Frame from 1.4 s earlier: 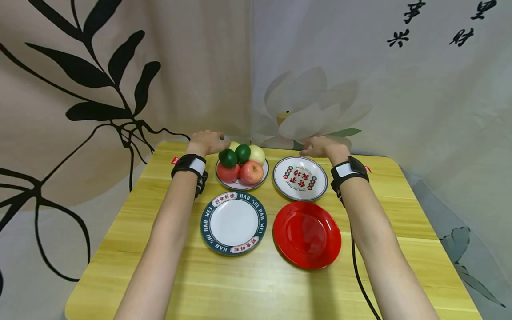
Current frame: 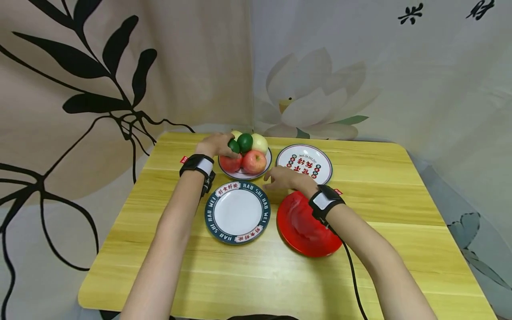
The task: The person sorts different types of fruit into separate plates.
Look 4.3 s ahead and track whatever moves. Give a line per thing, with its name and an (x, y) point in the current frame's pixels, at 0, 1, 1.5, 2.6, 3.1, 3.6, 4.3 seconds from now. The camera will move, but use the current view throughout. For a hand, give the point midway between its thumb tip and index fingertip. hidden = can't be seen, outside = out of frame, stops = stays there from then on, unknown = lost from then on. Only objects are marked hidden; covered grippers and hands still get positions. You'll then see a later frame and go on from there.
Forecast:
green lime: (232, 148) (233, 150) (231, 192) (234, 197) stops
green lime: (245, 142) (245, 142) (245, 142) (245, 143) (246, 143) (246, 140) (254, 186)
left hand: (238, 147) (239, 154) (238, 188) (248, 149) (254, 142) (254, 140) (262, 189)
right hand: (265, 185) (262, 194) (261, 193) (261, 195) (262, 197) stops

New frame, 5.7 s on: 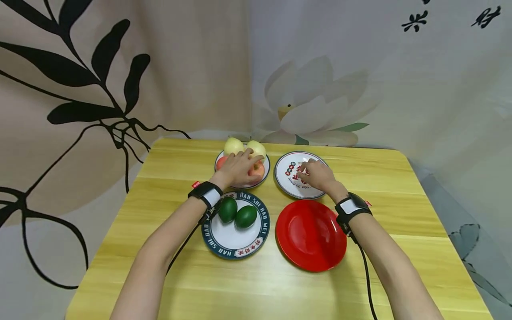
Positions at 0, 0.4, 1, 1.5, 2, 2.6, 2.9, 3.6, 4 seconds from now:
red apple: (254, 170) (255, 171) (256, 169) (268, 172) (314, 212) (326, 225) (322, 225) stops
left hand: (264, 167) (265, 174) (264, 171) (278, 177) (324, 220) (337, 234) (324, 217) (238, 165) (237, 167)
right hand: (302, 174) (322, 172) (319, 199) (323, 204) (325, 204) (329, 205) (327, 207) stops

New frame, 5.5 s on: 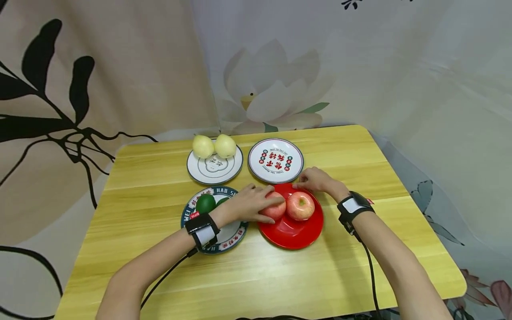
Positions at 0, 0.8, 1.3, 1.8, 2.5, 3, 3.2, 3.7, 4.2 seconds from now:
pale yellow pear: (225, 147) (226, 148) (227, 150) (256, 143) (287, 158) stops
pale yellow pear: (203, 147) (203, 147) (203, 147) (203, 147) (203, 147) (203, 147) (206, 146) (211, 145) (250, 147)
left hand: (282, 213) (231, 149) (235, 150) (264, 145) (296, 159) (253, 144) (226, 145) (221, 147) (258, 150)
right hand: (300, 189) (300, 160) (304, 158) stops

